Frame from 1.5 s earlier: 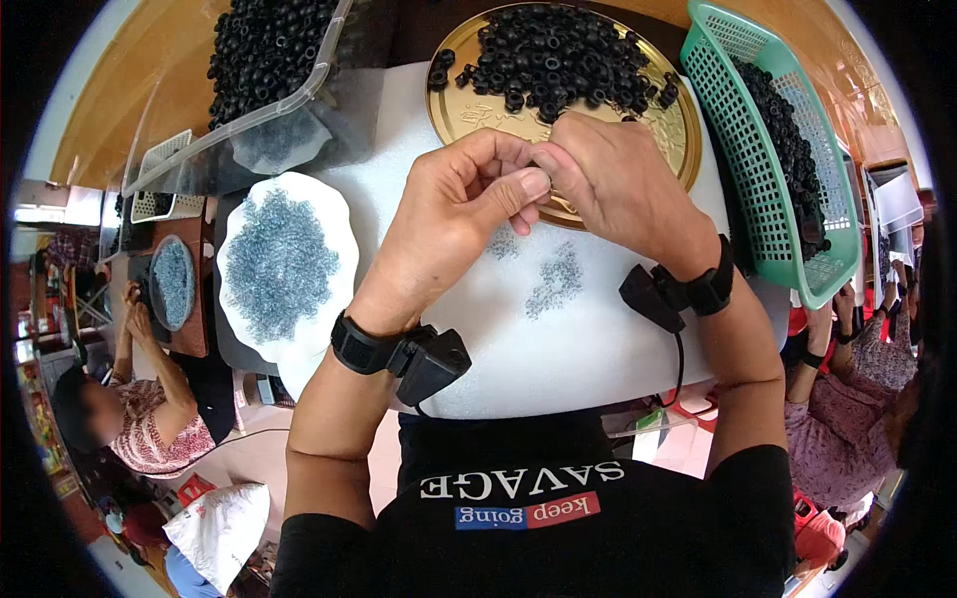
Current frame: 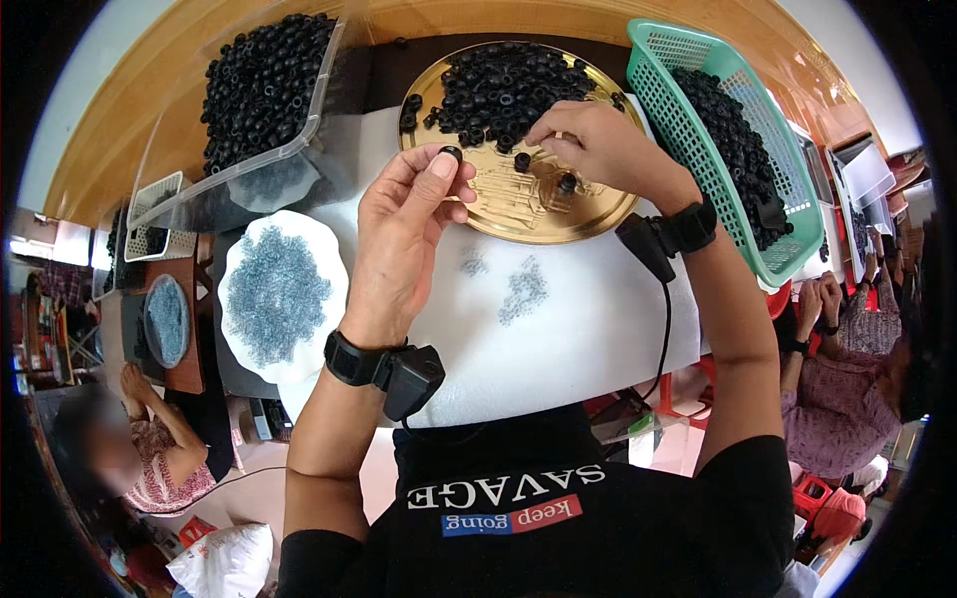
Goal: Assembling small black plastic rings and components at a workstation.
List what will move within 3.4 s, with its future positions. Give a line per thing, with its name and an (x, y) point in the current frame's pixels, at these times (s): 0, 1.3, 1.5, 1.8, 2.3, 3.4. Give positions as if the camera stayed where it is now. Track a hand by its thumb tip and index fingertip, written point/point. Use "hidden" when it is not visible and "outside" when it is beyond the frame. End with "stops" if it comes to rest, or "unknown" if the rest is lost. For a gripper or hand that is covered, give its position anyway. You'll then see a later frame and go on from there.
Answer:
black rounded plastic socket: (450, 154) (461, 172) (459, 173) (459, 173) (463, 175) (433, 159)
left hand: (442, 160)/(456, 152) (456, 176)/(464, 170) (454, 177)/(463, 171) (456, 179)/(465, 172) (457, 180)/(466, 173) (427, 163)/(439, 155)
right hand: (548, 142)/(541, 135) (597, 122)/(588, 116) (595, 128)/(588, 120) (596, 128)/(590, 118) (576, 121)/(573, 112) (548, 149)/(524, 142)

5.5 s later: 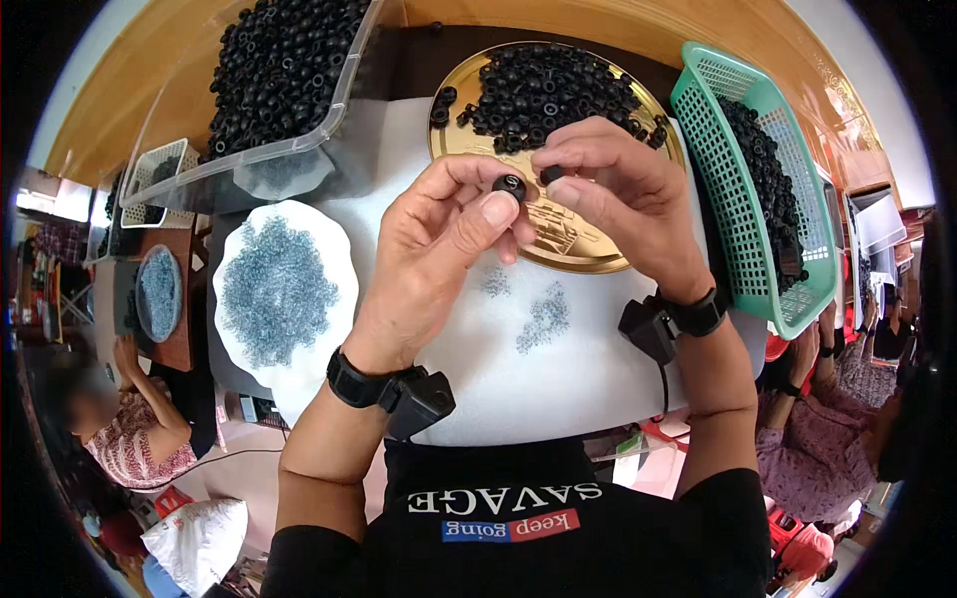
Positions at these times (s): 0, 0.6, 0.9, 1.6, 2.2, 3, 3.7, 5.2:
black rounded plastic socket: (508, 188) (503, 180) (497, 176) (506, 182) (499, 176) (516, 188) (519, 192) (535, 209)
small black plastic ring insert: (552, 175) (532, 173) (532, 181) (535, 178) (536, 166) (535, 181) (546, 178) (554, 210)
left hand: (501, 202)/(520, 183) (500, 192)/(510, 169) (496, 191)/(508, 169) (496, 193)/(515, 167) (496, 185)/(507, 163) (520, 201)/(519, 182) (518, 203)/(524, 186) (536, 230)/(544, 193)
right hand: (559, 191)/(542, 156) (551, 185)/(533, 157) (556, 179)/(530, 167) (564, 181)/(536, 162) (557, 173)/(533, 154) (551, 183)/(529, 165) (560, 182)/(540, 168) (562, 206)/(554, 194)

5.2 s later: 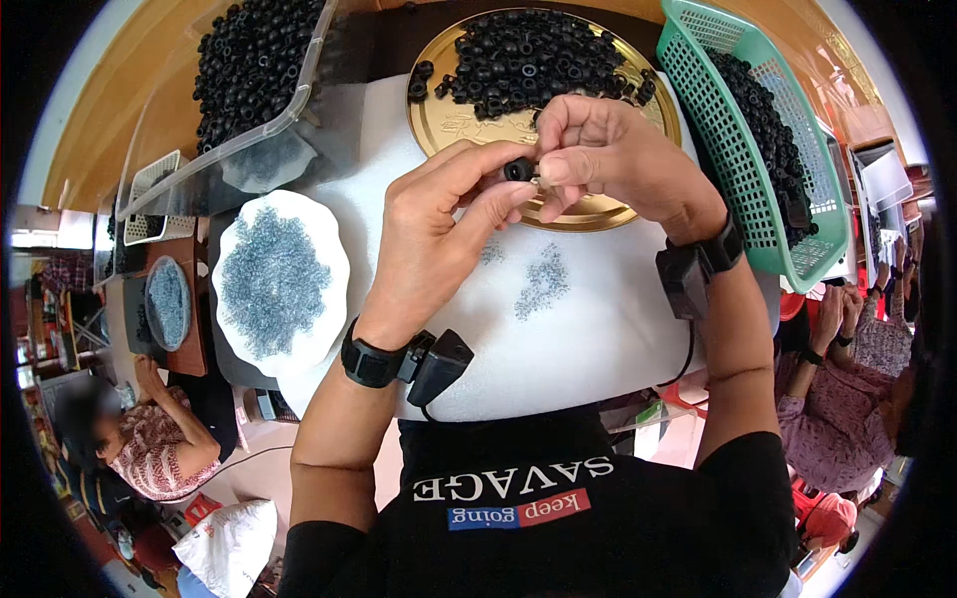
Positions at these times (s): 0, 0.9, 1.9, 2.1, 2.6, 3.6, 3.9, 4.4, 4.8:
black rounded plastic socket: (519, 170) (523, 197) (512, 170) (508, 159) (511, 167) (531, 168) (528, 179) (512, 168) (516, 173)
small black plastic ring insert: (538, 169) (541, 196) (530, 167) (525, 155) hidden hidden (539, 167) (507, 139) (455, 142)
left hand: (521, 192)/(527, 154) (538, 210)/(549, 164) (517, 184)/(522, 140) (514, 174)/(513, 136) (520, 184)/(519, 137) (534, 198)/(534, 150) (535, 202)/(531, 163) (517, 187)/(523, 159) (521, 191)/(525, 161)
right hand: (545, 163)/(538, 154) (556, 191)/(485, 184) (536, 161)/(523, 182) (533, 170)/(532, 161) (523, 180)/(545, 163) (559, 123)/(512, 172) (552, 129)/(529, 198) (544, 120)/(526, 200) (529, 146)/(517, 196)

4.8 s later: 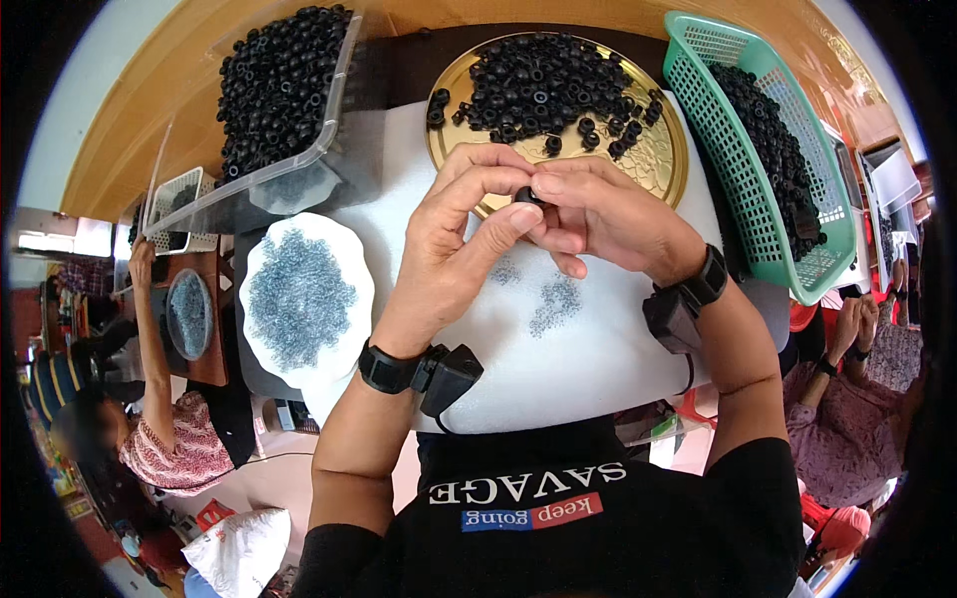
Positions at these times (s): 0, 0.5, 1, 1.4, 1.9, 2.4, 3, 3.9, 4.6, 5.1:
black rounded plastic socket: (528, 199) (599, 251) (600, 313) (568, 271) (508, 194) (519, 181) (533, 189) stops
small black plastic ring insert: (472, 171) (413, 178) (445, 167) (478, 157) (531, 144) (547, 147) (559, 190) hidden hidden hidden
left hand: (533, 215)/(537, 187) (586, 264)/(594, 227) (585, 348)/(606, 303) (553, 304)/(583, 259) (503, 217)/(531, 189) (514, 191)/(535, 173) (532, 198)/(541, 190) stops
right hand: (539, 174)/(529, 220) (595, 94)/(560, 138) (459, 182)/(444, 172) (447, 190)/(436, 177) (559, 146)/(543, 119) (566, 149)/(544, 134) (577, 182)/(555, 171) (554, 194)/(543, 178) (550, 187)/(548, 172) (555, 186)/(550, 169)

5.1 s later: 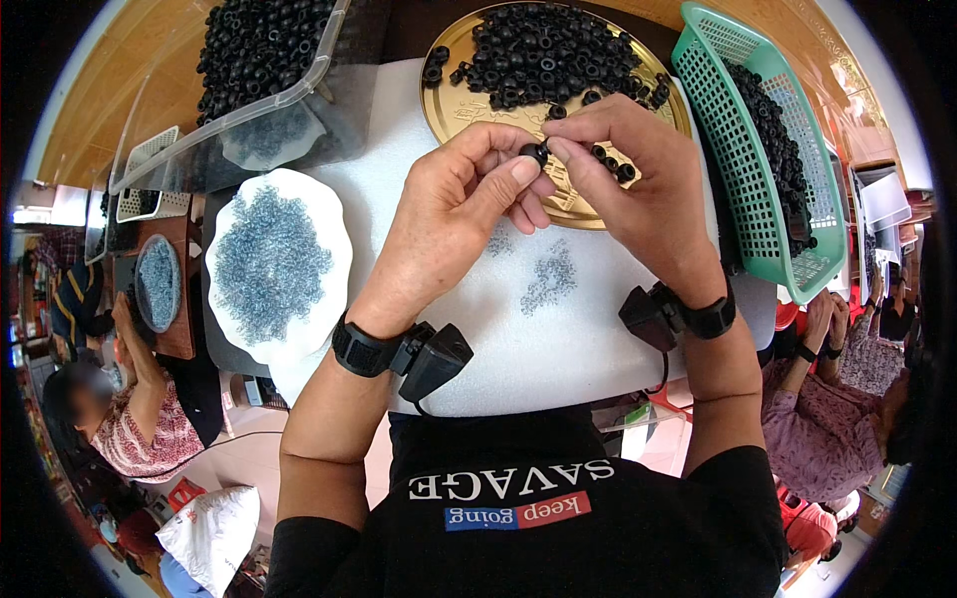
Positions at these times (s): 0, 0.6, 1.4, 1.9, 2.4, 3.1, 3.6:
black rounded plastic socket: (534, 154) (521, 147) (519, 138) (531, 146) (553, 178) (560, 187) (557, 199)
small black plastic ring insert: hidden hidden hidden hidden (579, 178) (579, 191) (576, 197)
left hand: (529, 162)/(544, 151) (523, 158)/(523, 137) (526, 160)/(535, 113) (535, 172)/(549, 132) (557, 201)/(573, 156) (566, 215)/(590, 160) (564, 218)/(583, 160)
right hand: (563, 153)/(560, 135) (553, 155)/(549, 135) (553, 155)/(542, 137) (565, 152)/(555, 138) (588, 161)/(515, 161) (596, 192)/(532, 179) (600, 196)/(514, 187)

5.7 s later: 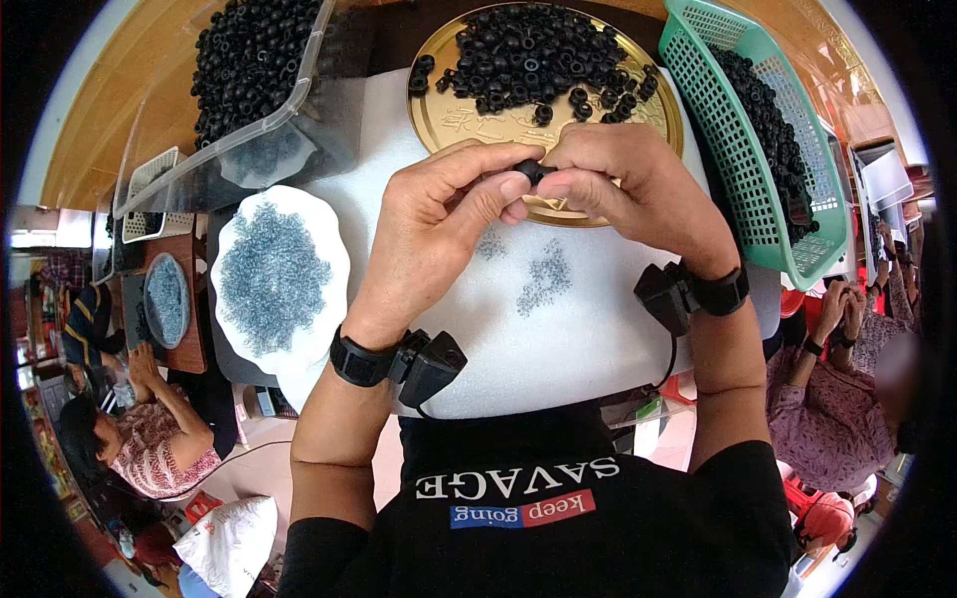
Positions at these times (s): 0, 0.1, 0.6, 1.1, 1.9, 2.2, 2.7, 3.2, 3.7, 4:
black rounded plastic socket: (528, 173) (536, 184) (543, 186) (544, 189) (533, 164) (532, 165) (535, 164) (536, 184) (532, 187) (538, 193)
small black plastic ring insert: (546, 173) (554, 187) (563, 191) (559, 197) (553, 164) (550, 163) (557, 165) (558, 182) (558, 184) (556, 194)
left hand: (520, 186)/(533, 150) (528, 195)/(543, 157) (531, 191)/(525, 165) (527, 193)/(531, 175) (515, 173)/(526, 135) (517, 178)/(531, 137) (525, 185)/(541, 139) (545, 207)/(558, 167) (541, 204)/(558, 166) (549, 218)/(568, 174)
right hand: (548, 181)/(558, 169) (557, 203)/(564, 188) (562, 216)/(534, 159) (558, 221)/(544, 168) (566, 169)/(532, 147) (581, 148)/(523, 148) (584, 146)/(508, 148) (582, 161)/(521, 181) (577, 165)/(521, 188) (581, 192)/(512, 188)

